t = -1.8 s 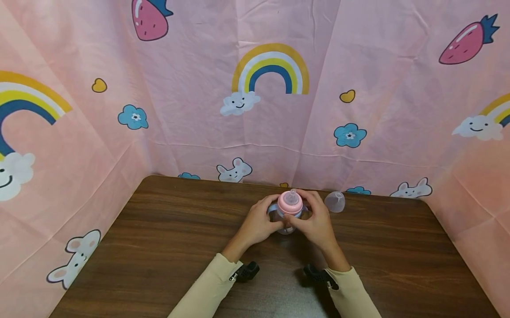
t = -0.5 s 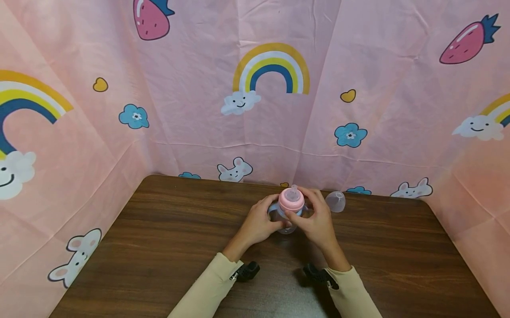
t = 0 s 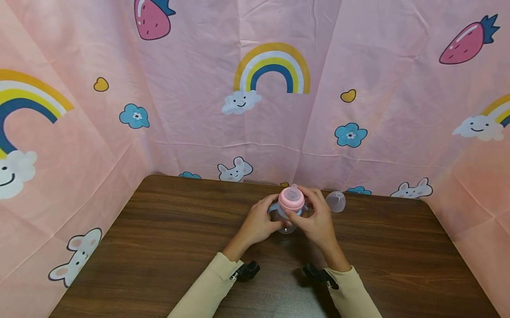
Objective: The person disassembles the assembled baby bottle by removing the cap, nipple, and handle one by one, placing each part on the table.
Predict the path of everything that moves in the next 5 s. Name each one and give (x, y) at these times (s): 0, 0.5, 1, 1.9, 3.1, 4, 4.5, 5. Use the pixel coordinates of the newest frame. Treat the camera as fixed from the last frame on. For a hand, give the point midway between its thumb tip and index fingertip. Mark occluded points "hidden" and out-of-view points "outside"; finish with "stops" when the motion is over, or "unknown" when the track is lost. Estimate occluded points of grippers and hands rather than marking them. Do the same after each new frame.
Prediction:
pink nipple collar with straw: (292, 198) (292, 198) (293, 197) (294, 196) (296, 194) (301, 192) (305, 191) (311, 189)
right hand: (282, 198) (282, 197) (284, 197) (284, 196) (287, 195) (292, 193) (296, 192) (303, 190)

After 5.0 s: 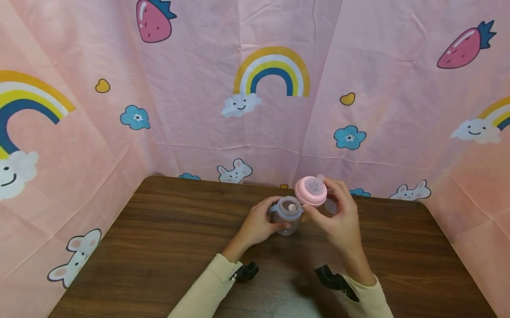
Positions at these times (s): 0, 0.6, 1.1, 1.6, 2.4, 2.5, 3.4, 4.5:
pink nipple collar with straw: (311, 191) (318, 188) (325, 188) (327, 186) (333, 184) (333, 184) (331, 187) (326, 191)
right hand: (302, 192) (310, 191) (316, 190) (318, 188) (324, 186) (324, 186) (323, 189) (317, 193)

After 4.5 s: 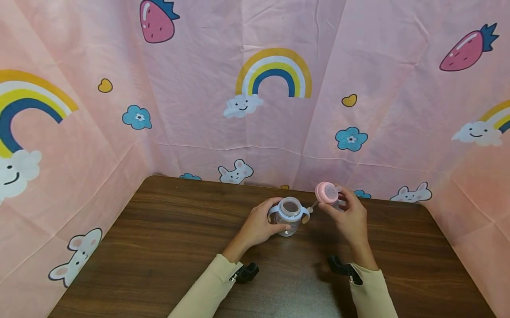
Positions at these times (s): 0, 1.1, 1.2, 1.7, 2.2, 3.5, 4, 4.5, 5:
pink nipple collar with straw: (328, 193) (333, 218) (333, 220) (335, 224) (336, 225) hidden hidden hidden hidden
right hand: (318, 194) (327, 219) (328, 220) (328, 226) (329, 227) (306, 213) (298, 216) stops

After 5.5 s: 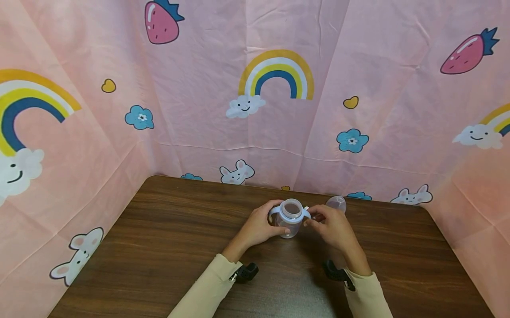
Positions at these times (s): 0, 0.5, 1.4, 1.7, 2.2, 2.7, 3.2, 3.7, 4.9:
pale blue bottle handle ring: (292, 211) (292, 211) (292, 210) (292, 209) (294, 207) (295, 205) (298, 203) (299, 202) (309, 189)
right hand: (298, 218) (298, 218) (299, 217) (299, 216) (301, 214) (303, 212) (305, 210) (306, 210) (315, 205)

